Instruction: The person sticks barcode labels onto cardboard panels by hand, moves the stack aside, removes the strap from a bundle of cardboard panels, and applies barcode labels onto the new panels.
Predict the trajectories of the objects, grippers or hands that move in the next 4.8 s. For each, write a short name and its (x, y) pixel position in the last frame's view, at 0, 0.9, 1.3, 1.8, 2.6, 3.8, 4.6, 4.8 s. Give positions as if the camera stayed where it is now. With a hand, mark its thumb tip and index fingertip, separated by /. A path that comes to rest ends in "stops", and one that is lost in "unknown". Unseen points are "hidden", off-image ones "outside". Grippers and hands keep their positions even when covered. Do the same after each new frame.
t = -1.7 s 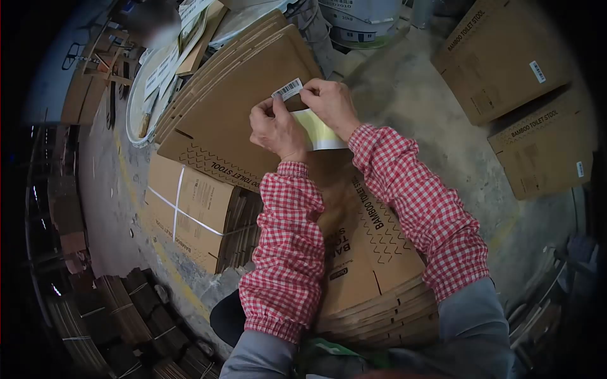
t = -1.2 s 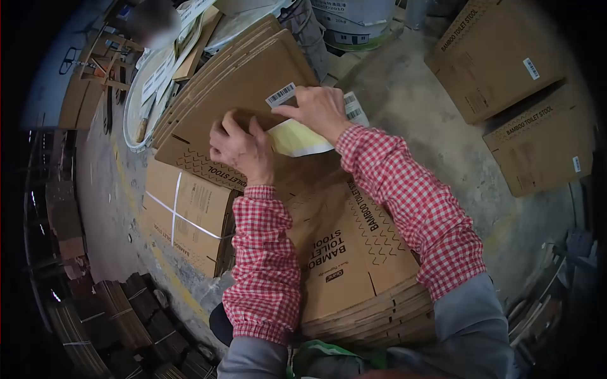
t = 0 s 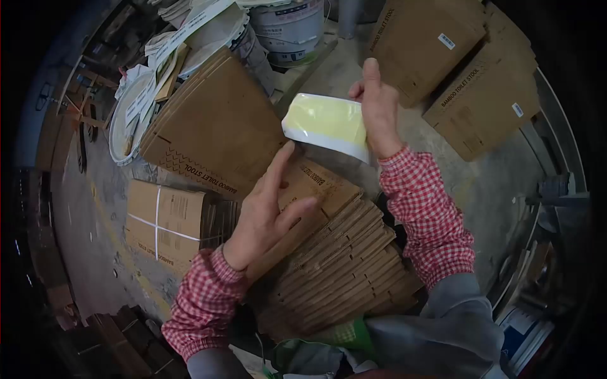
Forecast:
yellow label backing sheet: (327, 124) (318, 126) (318, 139) (331, 158) (284, 131) (267, 131) (269, 126) (267, 123)
white barcode label: hidden hidden hidden (317, 168) (250, 104) (238, 98) stops
left hand: (318, 213)/(303, 161) (320, 137)/(316, 117) (315, 146)/(314, 137) (308, 154)/(312, 146) (240, 111)/(240, 112) (231, 104)/(229, 107) (224, 123)/(213, 130) (206, 114)/(180, 105)
right hand: (371, 62)/(354, 100) (349, 138)/(324, 93) (341, 154)/(317, 124) (329, 131)/(323, 137) (259, 107)/(263, 109) (244, 98)/(247, 101) (243, 98)/(262, 96) (232, 106)/(258, 95)

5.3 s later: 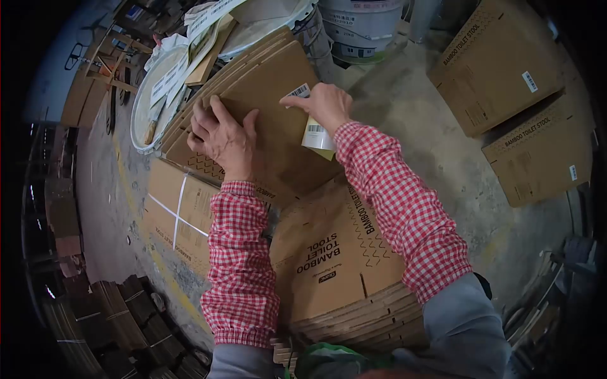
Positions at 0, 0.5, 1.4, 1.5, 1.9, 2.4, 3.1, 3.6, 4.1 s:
yellow label backing sheet: (319, 137) (420, 157) (426, 221) (423, 228) (422, 230) (417, 237) (410, 201) (353, 137) (326, 111)
flat printed cardboard panel: (261, 123) (348, 238) stops
white barcode label: hidden hidden (430, 250) (427, 263) (426, 264) (415, 256) (412, 242) (325, 123) (295, 104)
left hand: (253, 111)/(214, 96) (313, 308)/(318, 265) (398, 239)/(401, 199) (397, 234)/(413, 217) (402, 240)/(412, 240) (393, 236)/(403, 239) (371, 231)/(377, 232) (301, 129)/(303, 129) (281, 112)/(281, 114)
right hand: (281, 105)/(315, 109) (433, 92)/(433, 124) (439, 209)/(421, 177) (443, 216)/(422, 189) (432, 225)/(409, 204) (421, 206)/(400, 202) (427, 165)/(414, 168) (341, 135)/(341, 132) (308, 103)/(309, 103)

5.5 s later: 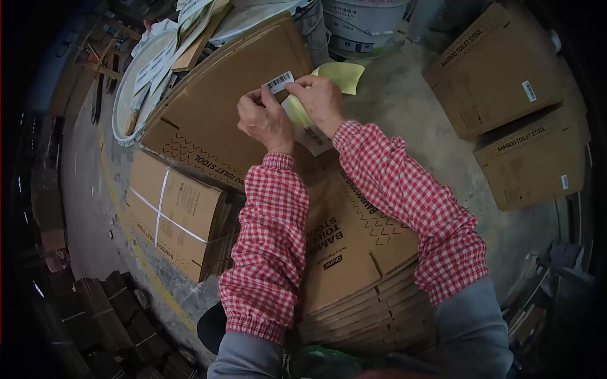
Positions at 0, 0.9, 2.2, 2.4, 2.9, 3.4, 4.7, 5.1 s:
yellow label backing sheet: (309, 118) (352, 130) (414, 226) (405, 226) (410, 236) (401, 233) (436, 182) (372, 164)
flat printed cardboard panel: (232, 104) (251, 112) (335, 238) stops
white barcode label: hidden hidden hidden hidden hidden (400, 253) (377, 182) (321, 103)
left hand: (267, 86)/(263, 94) (230, 96)/(197, 78) (399, 214)/(404, 188) (404, 239)/(427, 229) (396, 245)/(420, 234) (388, 243)/(406, 239) (344, 188)/(338, 178) (303, 111)/(301, 108)
right hand: (289, 84)/(295, 86) (346, 99)/(352, 112) (473, 218)/(428, 203) (460, 225)/(417, 208) (431, 221)/(409, 218) (422, 224)/(399, 219) (441, 158)/(430, 153) (337, 111)/(335, 111)

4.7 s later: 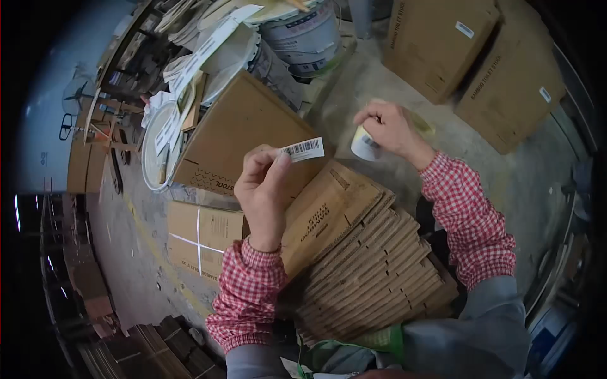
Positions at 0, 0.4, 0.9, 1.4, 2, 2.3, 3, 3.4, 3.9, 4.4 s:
yellow label backing sheet: (372, 140) (331, 149) (291, 143) (291, 141) (285, 142) (296, 133) (355, 122) (370, 141) (328, 142) (327, 158)
flat printed cardboard panel: (237, 135) (237, 135) (237, 135) (237, 135) (237, 135) (237, 135) (264, 173) (314, 199) stops
white barcode label: (302, 150) (281, 122) (253, 117) (254, 114) (253, 114) (254, 115) (288, 147) hidden hidden hidden
left hand: (282, 159)/(279, 155) (270, 131)/(269, 129) (248, 122)/(248, 125) (251, 118)/(250, 122) (247, 123)/(241, 139) (244, 150)/(231, 157) (256, 182)/(238, 162) (286, 181)/(274, 152) (329, 162)/(325, 140) (321, 177)/(322, 174)
right hand: (365, 121)/(359, 122) (292, 123)/(294, 123) (259, 115)/(264, 113) (259, 112)/(265, 112) (257, 112)/(266, 111) (264, 120)/(286, 109) (342, 88)/(347, 91) (363, 98)/(362, 100) (344, 132)/(336, 125) (335, 152)/(331, 147)

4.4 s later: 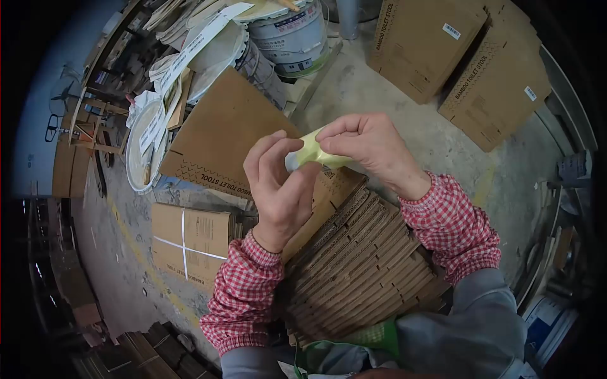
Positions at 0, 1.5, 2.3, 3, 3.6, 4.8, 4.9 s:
yellow label backing sheet: (318, 152) (337, 166) (292, 133) (290, 138) (289, 132) (195, 117) (180, 127)
flat printed cardboard panel: (228, 133) (228, 133) (228, 133) (228, 133) (226, 131) (307, 204) (307, 204)
white barcode label: hidden (269, 129) (242, 104) (241, 103) (240, 104) hidden hidden
left hand: (312, 171)/(313, 167) (247, 140)/(252, 138) (234, 111)/(235, 114) (234, 108)/(234, 113) (216, 122)/(197, 116) (163, 205)/(164, 187) (144, 209)/(145, 192)
right hand: (326, 145)/(321, 141) (300, 128)/(296, 127) (249, 101)/(253, 98) (245, 101)/(254, 99) (234, 112)/(258, 100) (91, 133)/(97, 113) (103, 126)/(99, 109)

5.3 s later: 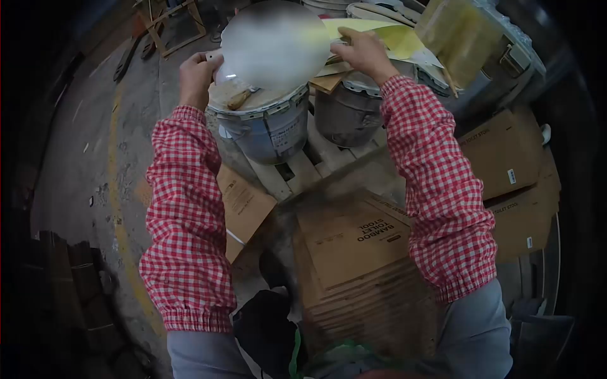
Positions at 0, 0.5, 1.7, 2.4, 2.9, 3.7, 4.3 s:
yellow label backing sheet: (299, 47) (338, 36) (338, 36) (338, 36) (338, 36) hidden hidden
stack of flattened cardboard boxes: (362, 270) (362, 270) (325, 248) (335, 265) (349, 268) (548, 331) (566, 277)
left hand: (221, 57)/(219, 57) (218, 148)/(206, 122) (272, 184)/(272, 180) (282, 171)/(286, 172) (326, 161)/(329, 167) (584, 257)/(583, 271) (589, 206)/(589, 208)
right hand: (327, 43)/(340, 25) (458, 195)/(461, 180) (415, 183)/(394, 185) (419, 198)/(404, 184) (452, 190)/(439, 195) unknown

